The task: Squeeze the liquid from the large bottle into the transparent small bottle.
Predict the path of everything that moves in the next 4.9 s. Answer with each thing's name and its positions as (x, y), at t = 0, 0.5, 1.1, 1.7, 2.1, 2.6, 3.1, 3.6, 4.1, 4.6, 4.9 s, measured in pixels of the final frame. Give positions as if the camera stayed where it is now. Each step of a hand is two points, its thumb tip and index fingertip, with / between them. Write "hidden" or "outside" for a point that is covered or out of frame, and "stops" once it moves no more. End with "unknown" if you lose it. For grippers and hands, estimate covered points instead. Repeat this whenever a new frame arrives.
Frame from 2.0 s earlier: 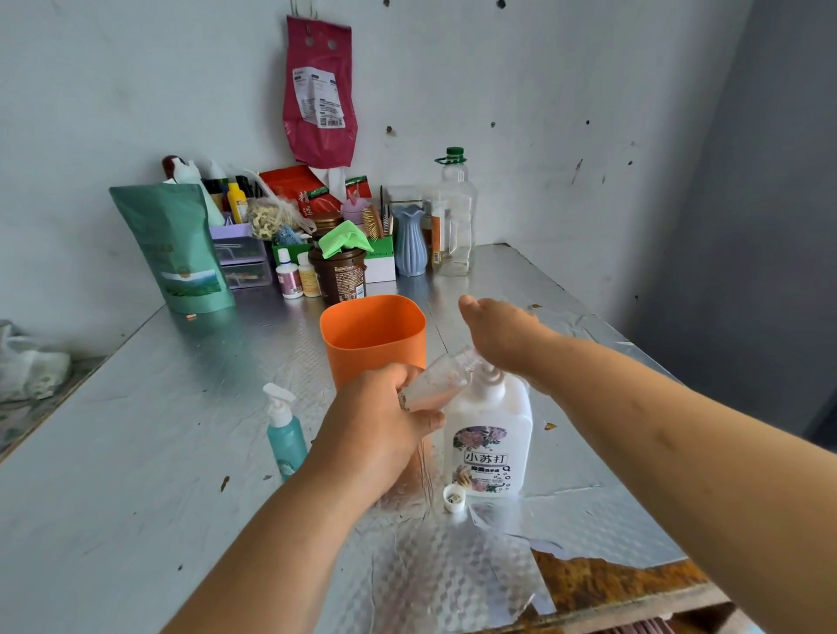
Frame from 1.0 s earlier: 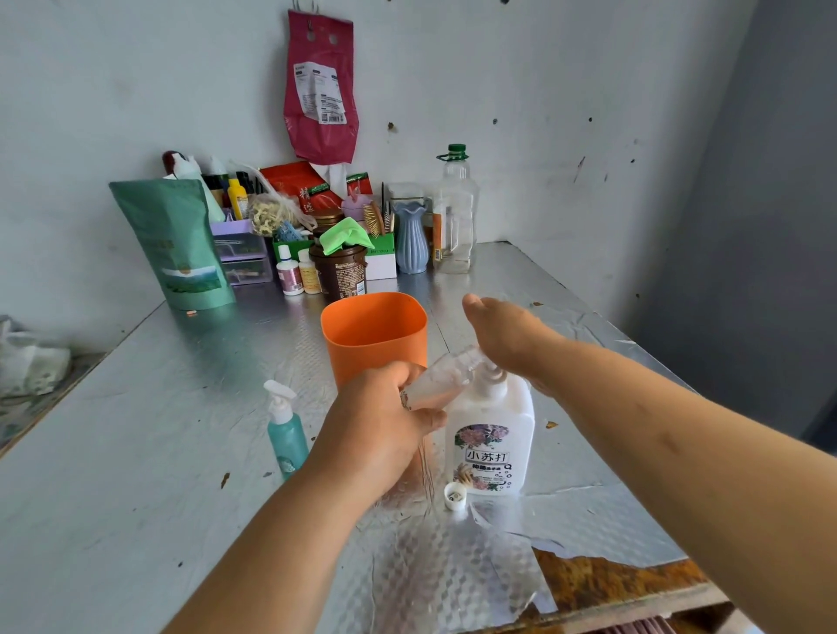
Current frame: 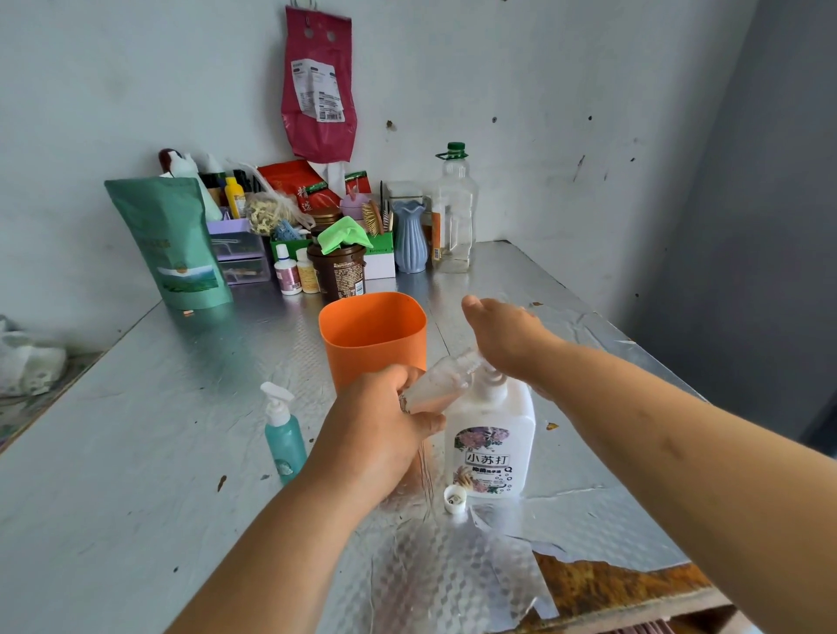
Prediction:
small transparent bottle: (435, 386) (437, 386) (437, 391) (437, 386) (438, 393) (437, 386) (440, 394) (438, 393) (433, 394) (412, 409) (396, 441)
left hand: (446, 410)/(435, 393) (447, 410)/(436, 393) (447, 413)/(432, 399) (447, 410)/(434, 392) (447, 417)/(436, 395) (450, 411)/(435, 394) (451, 419)/(441, 392) (455, 416)/(442, 404) (448, 428)/(445, 410) (430, 437)/(428, 409) (416, 470)/(407, 440)
right hand: (499, 321)/(481, 314) (491, 299)/(484, 310) (494, 323)/(480, 325) (490, 309)/(478, 319) (495, 324)/(483, 316) (489, 307)/(475, 318) (493, 319)/(474, 325) (491, 264)/(475, 295) (491, 261)/(475, 297) (538, 256)/(496, 281) (542, 350)/(535, 349)

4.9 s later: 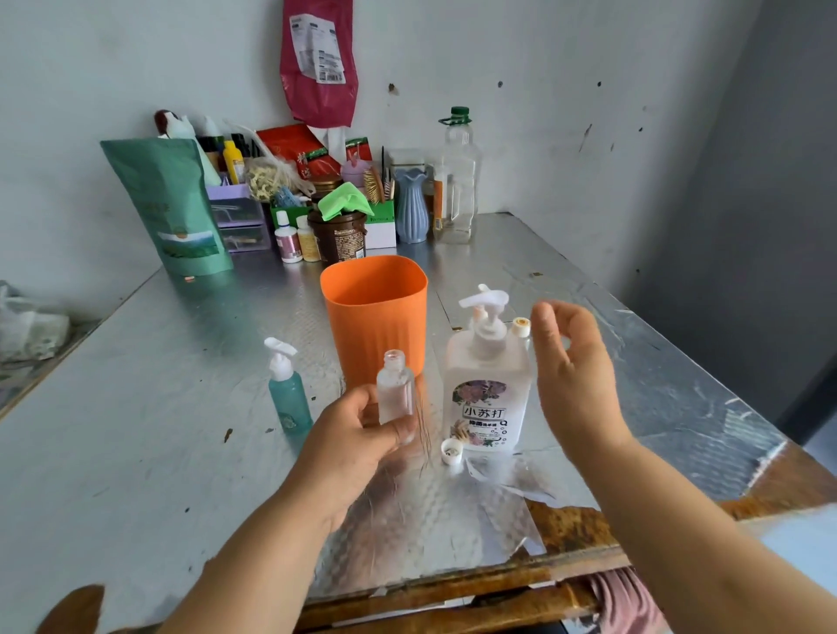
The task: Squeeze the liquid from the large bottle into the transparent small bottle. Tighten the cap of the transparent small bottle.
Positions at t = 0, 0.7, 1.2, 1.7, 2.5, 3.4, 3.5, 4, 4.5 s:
large white pump bottle: (487, 390) (498, 389) (518, 368) stops
small transparent bottle: (396, 395) (394, 427) (397, 429) (374, 431) (361, 427) (362, 432) stops
small white cap: (451, 451) (451, 451) (451, 451) (449, 452) (369, 366) (349, 404) (351, 397) (351, 396) hidden
left hand: (415, 421)/(407, 394) (417, 448)/(403, 421) (415, 448)/(397, 416) (389, 447)/(379, 418) (374, 441)/(363, 416) (375, 442)/(357, 413) stops
right hand: (539, 304)/(533, 306) (474, 394)/(526, 338) (524, 382)/(587, 339) (448, 455)/(427, 423) (361, 367)/(350, 351) (328, 399)/(366, 392) (333, 402)/(344, 384) (324, 402)/(361, 396) (329, 402)/(351, 391)

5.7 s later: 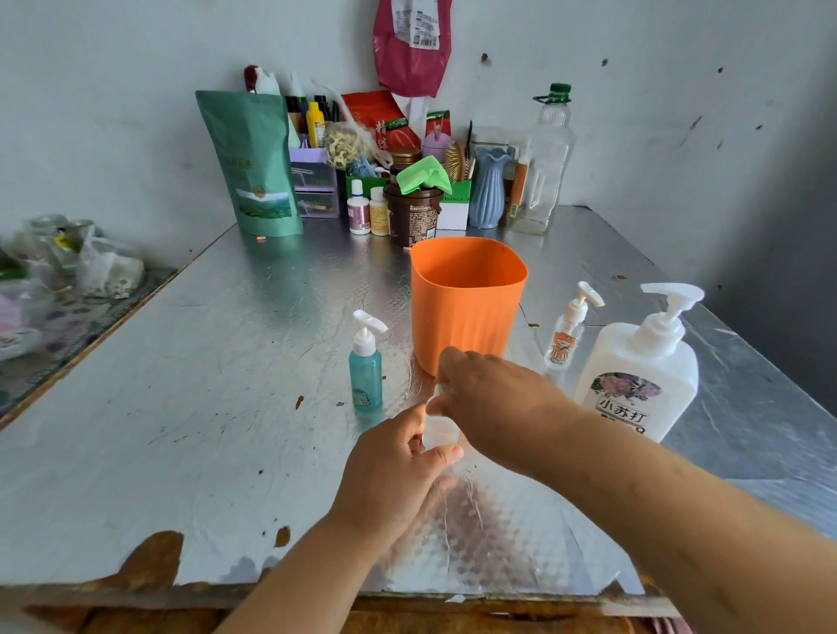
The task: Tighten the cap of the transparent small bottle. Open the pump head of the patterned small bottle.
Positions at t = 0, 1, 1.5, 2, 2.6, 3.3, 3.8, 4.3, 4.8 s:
large white pump bottle: (637, 387) (637, 387) (637, 387) (637, 387) (683, 388) (753, 384) (776, 379) (643, 386) (595, 381)
small transparent bottle: (441, 430) (318, 403) stops
small white cap: (439, 393) (311, 370) (318, 366) stops
small orange-patterned bottle: (562, 345) (562, 345) (562, 345) (562, 345) (562, 345) (578, 345) (588, 345) (478, 395) (447, 394)
small white pump head with tube: (579, 306) (579, 306) (579, 306) (579, 306) (579, 306) (579, 306) (601, 337) (484, 362) (449, 367)
slim clear bottle with orange-topped cap: hidden hidden hidden hidden hidden (616, 346) (634, 343) (553, 392) (497, 386)
left hand: (456, 435)/(435, 412) (338, 404)/(321, 398) (343, 385)/(305, 351) (516, 403)/(513, 378) (580, 372)/(544, 319) (648, 358)/(566, 280) (635, 359)/(616, 341) (527, 384)/(524, 356) (497, 385)/(482, 351)
right hand: (421, 390)/(440, 378) (482, 419)/(479, 407) (489, 421)/(483, 412) (568, 425)/(600, 419) (623, 405)/(693, 389) (660, 394)/(733, 396) (657, 396)/(733, 394) (554, 397)/(600, 375) (552, 427)/(594, 402)

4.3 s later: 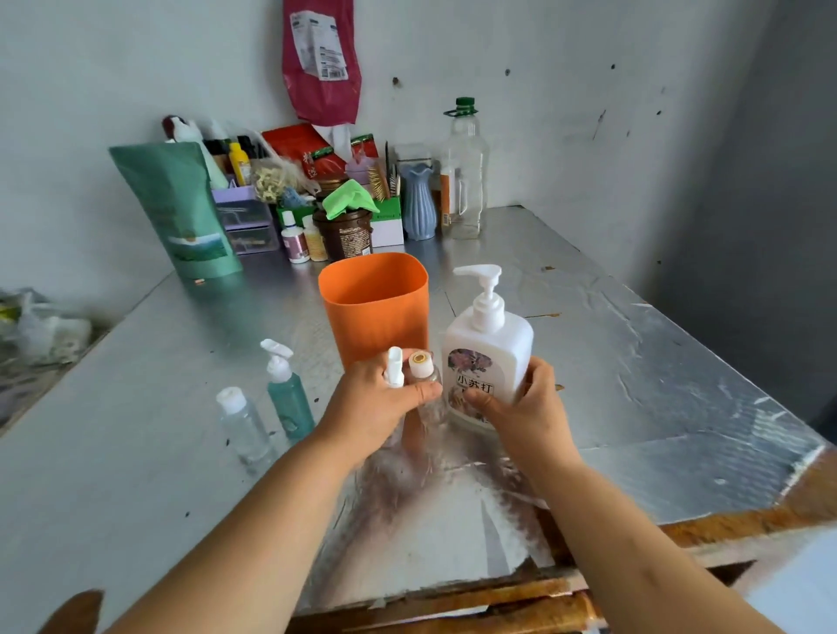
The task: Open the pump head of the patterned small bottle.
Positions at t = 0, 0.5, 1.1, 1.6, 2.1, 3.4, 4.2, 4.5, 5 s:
large white pump bottle: (485, 371) (402, 376) stops
small orange-patterned bottle: (394, 403) (368, 406) (357, 419) (367, 423) (366, 431) (366, 431) (370, 421) stops
small white pump head with tube: (394, 370) (363, 380) (350, 384) (364, 387) (360, 385) (359, 383) (371, 315) (369, 302) (354, 325)
slim clear bottle with orange-topped cap: (425, 390) (380, 381) stops
left hand: (436, 385)/(431, 359) (409, 390)/(394, 360) (385, 425)/(370, 399) (390, 436)/(386, 398) (390, 437)/(386, 405) (392, 437)/(386, 400) (391, 441)/(387, 407) (392, 440)/(383, 401) (393, 439)/(384, 399)
right hand: (464, 393)/(507, 365) (463, 422)/(498, 391) (383, 412)/(375, 401) (352, 394)/(362, 389) (342, 408)/(369, 356) (345, 402)/(357, 361) (361, 321)/(352, 316) (358, 303)/(351, 300) (345, 327)/(344, 313)

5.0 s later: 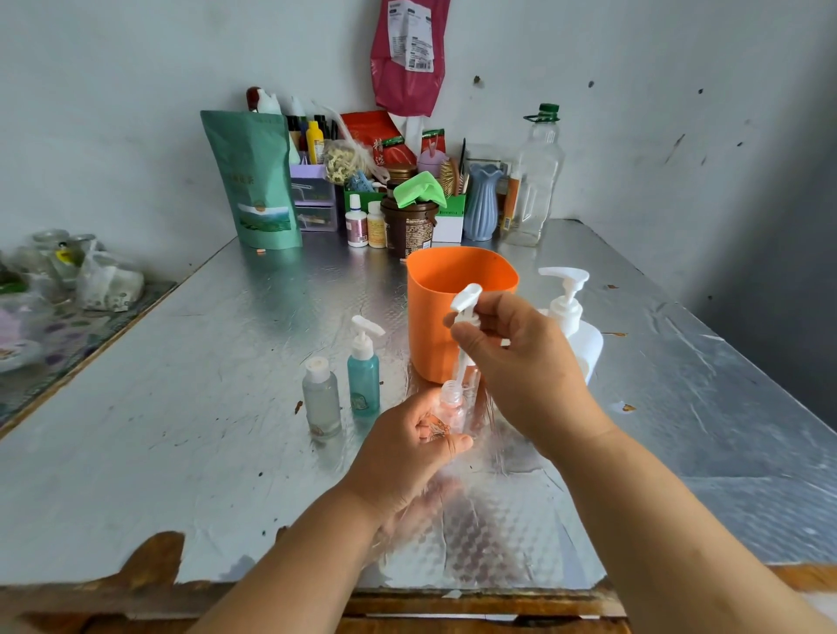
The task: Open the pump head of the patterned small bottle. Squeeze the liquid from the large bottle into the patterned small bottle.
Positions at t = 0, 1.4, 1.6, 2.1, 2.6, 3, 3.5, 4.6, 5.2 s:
large white pump bottle: (582, 350) (582, 350) (582, 350) (582, 350) (582, 350) (582, 350) (582, 350) (582, 350) (559, 400)
small orange-patterned bottle: (446, 413) (444, 412) (448, 412) (497, 395) (500, 397) (499, 406) (491, 408) (490, 391) (477, 367)
small white pump head with tube: (466, 312) (553, 319) (566, 333) (621, 356) (692, 392) (655, 400) (638, 405) hidden (634, 411)
left hand: (473, 433)/(464, 392) (472, 431)/(465, 393) (474, 433)/(468, 394) (527, 434)/(519, 380) (533, 426)/(521, 382) (529, 432)/(523, 392) (522, 435)/(512, 387) (523, 419)/(517, 383) (515, 391)/(499, 350)
right hand: (458, 313)/(455, 299) (542, 310)/(534, 322) (560, 321)/(550, 334) (616, 345)/(607, 349) (698, 391)/(694, 394) (672, 402)/(661, 396) (633, 397)/(626, 415) (575, 321)/(611, 292) (542, 343)/(540, 318)

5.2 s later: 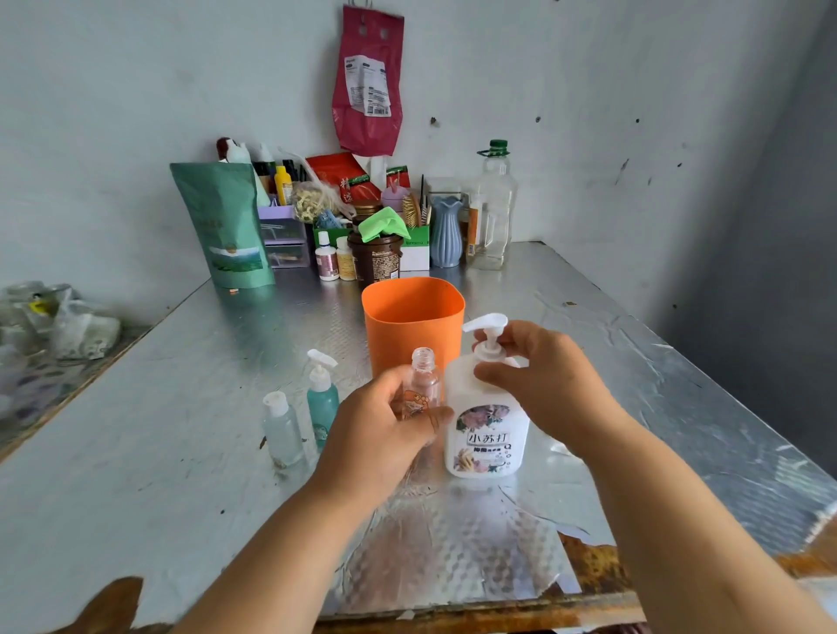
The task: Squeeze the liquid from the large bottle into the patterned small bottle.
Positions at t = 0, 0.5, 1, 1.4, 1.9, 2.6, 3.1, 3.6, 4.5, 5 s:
small orange-patterned bottle: (420, 391) (436, 376) (435, 371) (436, 379) (437, 373) stops
left hand: (455, 411)/(440, 374) (464, 394)/(449, 355) (464, 385)/(450, 343) (464, 392)/(453, 350) (464, 384)/(453, 342) (464, 388)/(450, 351) (467, 391)/(453, 349) (465, 387)/(451, 352) (462, 384)/(451, 345) (458, 393)/(449, 353)
right hand: (478, 364)/(476, 342) (526, 323)/(502, 315) (481, 312)/(471, 320) (489, 329)/(464, 323) (476, 316)/(462, 325) (473, 309)/(464, 326) (472, 299)/(472, 330) (470, 294)/(472, 325) (473, 303)/(470, 327) (483, 323)/(472, 333)

